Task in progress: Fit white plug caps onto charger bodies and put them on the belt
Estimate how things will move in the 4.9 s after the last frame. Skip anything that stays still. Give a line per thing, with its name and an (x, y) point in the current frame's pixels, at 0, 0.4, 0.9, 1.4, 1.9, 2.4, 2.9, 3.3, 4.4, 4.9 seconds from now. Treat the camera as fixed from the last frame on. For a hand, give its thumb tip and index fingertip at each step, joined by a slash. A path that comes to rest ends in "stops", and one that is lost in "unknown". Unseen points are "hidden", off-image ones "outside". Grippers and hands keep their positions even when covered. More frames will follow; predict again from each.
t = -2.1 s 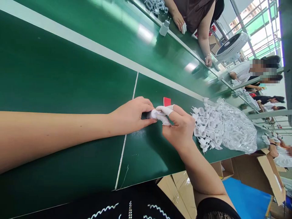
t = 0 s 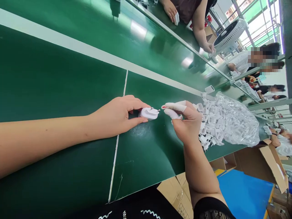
red square pad: (164, 108) (165, 104) (154, 106) (133, 103) (121, 96) (109, 87) (95, 79) stops
white charger with plug cap: (148, 113) (149, 116) (122, 46) (87, 11) hidden hidden hidden hidden hidden hidden
white charger body: (209, 89) (209, 89) (209, 89) (209, 89) (209, 89) (201, 88) (187, 94) (164, 105) (163, 106) (162, 105)
white plug cap: hidden hidden hidden hidden hidden hidden (193, 106) (189, 99) (171, 108) (174, 100)
left hand: (150, 120)/(153, 112) (144, 113)/(155, 113) (126, 55)/(120, 44) (117, 37)/outside (189, 80)/(187, 68) (193, 89)/(189, 83) unknown
right hand: (169, 109)/(164, 107) (169, 106)/(167, 103) (161, 111)/(160, 105) (155, 115)/(156, 108) (166, 112)/(165, 110) (188, 107)/(181, 100) (193, 110)/(191, 105) (189, 107)/(188, 93) (167, 107)/(170, 102) (175, 105)/(177, 96)

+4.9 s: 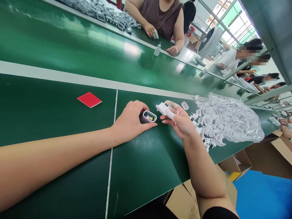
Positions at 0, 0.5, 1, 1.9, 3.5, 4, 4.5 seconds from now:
red square pad: (89, 100) (89, 100) (89, 100) (89, 100) (89, 100) (109, 98) (162, 101)
white charger body: (149, 117) (151, 123) (146, 123) (144, 123) hidden hidden (143, 124)
white plug cap: (162, 109) (156, 117) (152, 121) (151, 120) hidden (159, 120) (153, 122)
left hand: (157, 125)/(148, 113) (152, 129)/(154, 124) (151, 128)/(154, 126) (152, 128)/(153, 127) unknown
right hand: (163, 114)/(165, 104) (161, 117)/(158, 112) (158, 120)/(153, 117) (157, 120)/(153, 117) (108, 106)/(81, 103) (94, 100)/(88, 103) (138, 110)/(129, 103)

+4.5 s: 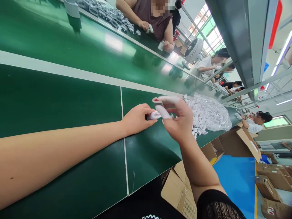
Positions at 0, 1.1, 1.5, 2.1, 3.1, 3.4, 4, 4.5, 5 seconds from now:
red square pad: (156, 100) (162, 107) (163, 108) hidden hidden hidden hidden hidden (156, 124)
white charger body: (150, 116) (150, 114) (153, 116) (150, 114) (160, 114) (163, 114) (194, 96) hidden (141, 72)
white plug cap: (156, 115) (155, 112) (158, 115) (155, 113) (165, 113) (168, 112) (204, 96) hidden (144, 67)
left hand: (156, 120)/(155, 120) (153, 119)/(154, 119) (156, 124)/(153, 121) (154, 123)/(153, 123) (156, 122)/(155, 120) (157, 122)/(155, 119) (165, 109)/(168, 103) (166, 104)/(172, 100) (131, 76)/(124, 70)
right hand: (152, 103)/(147, 97) (165, 120)/(158, 117) (165, 109)/(163, 108) (151, 108)/(152, 117) (165, 120)/(160, 120) (167, 119)/(161, 118) (166, 121)/(163, 118) (163, 123)/(161, 119) (156, 126)/(155, 119)

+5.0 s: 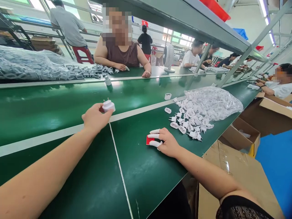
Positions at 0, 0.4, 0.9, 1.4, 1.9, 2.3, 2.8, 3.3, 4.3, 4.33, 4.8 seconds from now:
white charger body: (109, 108) (99, 106) stops
white plug cap: (107, 104) (96, 101) (98, 104) stops
white charger body: (168, 96) (168, 96) (168, 96) (161, 99) (150, 124) (128, 150) (122, 151) (123, 151) (118, 153) (117, 153) (75, 122)
white plug cap: (168, 110) (168, 110) (160, 116) (166, 113) (162, 116) (141, 136) (114, 151) (113, 152) (113, 153) (111, 153) (75, 116)
left hand: (113, 110)/(107, 107) (105, 106)/(87, 102) (144, 107)/(142, 101) (161, 103)/(158, 98) (138, 128)/(137, 126) (142, 151)/(142, 138) (137, 150)/(138, 142) (135, 148)/(139, 146) (137, 149)/(139, 141) (137, 149)/(139, 141) (107, 112)/(106, 110)
right hand: (150, 143)/(147, 137) (166, 120)/(162, 115) (163, 120)/(160, 116) (163, 118)/(160, 112) (157, 120)/(157, 109) (147, 132)/(147, 127) (137, 139)/(132, 136) (137, 140)/(128, 142) (139, 141)/(130, 139) (139, 141)/(129, 138) (147, 123)/(145, 121)

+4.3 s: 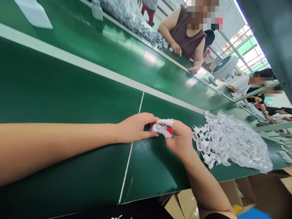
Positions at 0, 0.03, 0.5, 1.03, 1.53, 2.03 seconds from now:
red square pad: (170, 131) (170, 131) (170, 131) (170, 131) (170, 131) (151, 122)
white charger body: (153, 128) (154, 128) (164, 71) (164, 65) stops
white plug cap: (158, 127) (159, 127) (166, 66) (174, 54) stops
white plug cap: hidden hidden (178, 116) (178, 117) (182, 115) (184, 112)
left hand: (157, 134)/(160, 128) (157, 134)/(161, 127) (149, 82)/(148, 79) (132, 72)/(116, 48) (128, 139)/(133, 118) (160, 162)/(159, 131)
right hand: (163, 128)/(157, 120) (162, 128)/(158, 119) (176, 116)/(174, 113) (175, 116)/(172, 112) (180, 109)/(178, 109) (184, 108)/(180, 109)

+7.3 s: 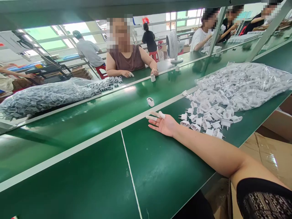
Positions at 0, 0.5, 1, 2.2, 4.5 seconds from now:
white plug cap: (161, 115) (157, 119) (156, 119) (139, 115) (114, 159)
white charger body: (151, 102) (151, 102) (137, 106) (144, 141) hidden
right hand: (159, 113)/(152, 112) (155, 116)/(150, 116) (152, 118)/(150, 120) (141, 122)/(139, 113) (115, 148)/(105, 152)

